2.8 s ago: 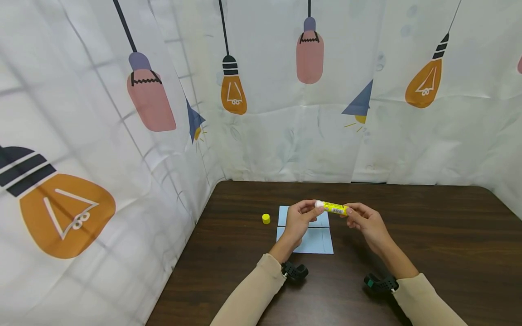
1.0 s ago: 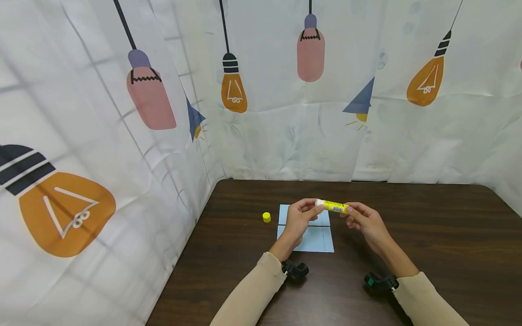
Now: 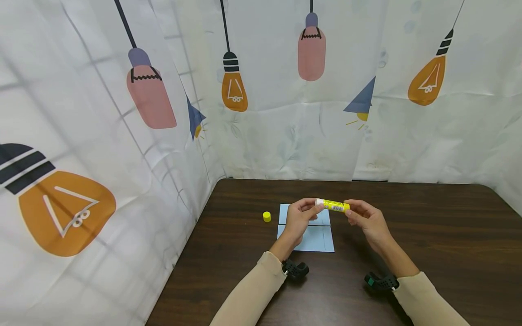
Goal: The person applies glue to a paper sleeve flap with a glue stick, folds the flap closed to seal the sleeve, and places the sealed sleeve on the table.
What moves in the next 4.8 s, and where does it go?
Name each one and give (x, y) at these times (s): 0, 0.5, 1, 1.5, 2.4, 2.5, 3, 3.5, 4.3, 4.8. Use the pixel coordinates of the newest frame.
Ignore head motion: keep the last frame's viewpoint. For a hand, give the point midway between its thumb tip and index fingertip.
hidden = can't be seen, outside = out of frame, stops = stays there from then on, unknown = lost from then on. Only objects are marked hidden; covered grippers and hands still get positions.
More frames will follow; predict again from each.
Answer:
yellow glue stick: (333, 206) (332, 206) (332, 206) (332, 206) (333, 205) (333, 205) (331, 205) (331, 205) (325, 201) (321, 197)
left hand: (315, 205) (315, 205) (315, 205) (315, 205) (315, 204) (315, 204) (315, 204) (313, 204) (308, 200) (304, 198)
right hand: (340, 208) (339, 209) (338, 209) (339, 209) (339, 209) (339, 209) (339, 209) (338, 209) (327, 205) (324, 198)

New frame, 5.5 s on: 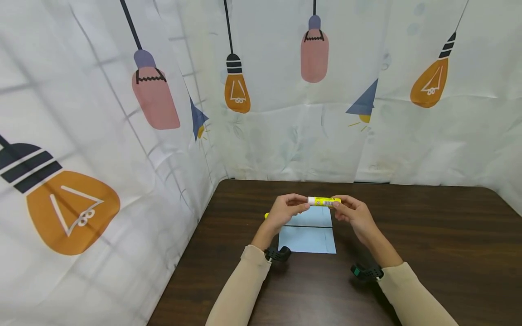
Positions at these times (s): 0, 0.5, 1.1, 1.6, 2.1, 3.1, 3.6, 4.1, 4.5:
yellow glue stick: (325, 201) (330, 199) (334, 197) stops
small yellow glue cap: (267, 216) (267, 216) (267, 216) (269, 216) (269, 216) (269, 215) (271, 207) (277, 200) (283, 198)
left hand: (302, 205) (279, 197) (265, 205) (264, 216) (263, 219) (263, 218) (266, 209) (271, 201) (276, 200)
right hand: (326, 202) (333, 200) (337, 199) stops

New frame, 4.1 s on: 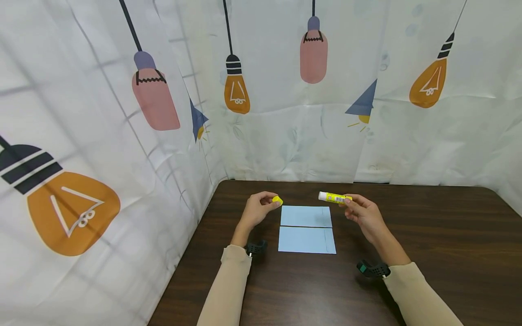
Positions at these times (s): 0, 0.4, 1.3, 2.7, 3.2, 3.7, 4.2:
small yellow glue cap: (277, 200) (283, 198) (292, 197) (306, 202) stops
left hand: (271, 202) (276, 200) (285, 198) (299, 203) stops
right hand: (338, 200) (338, 199) (336, 200) (330, 203) stops

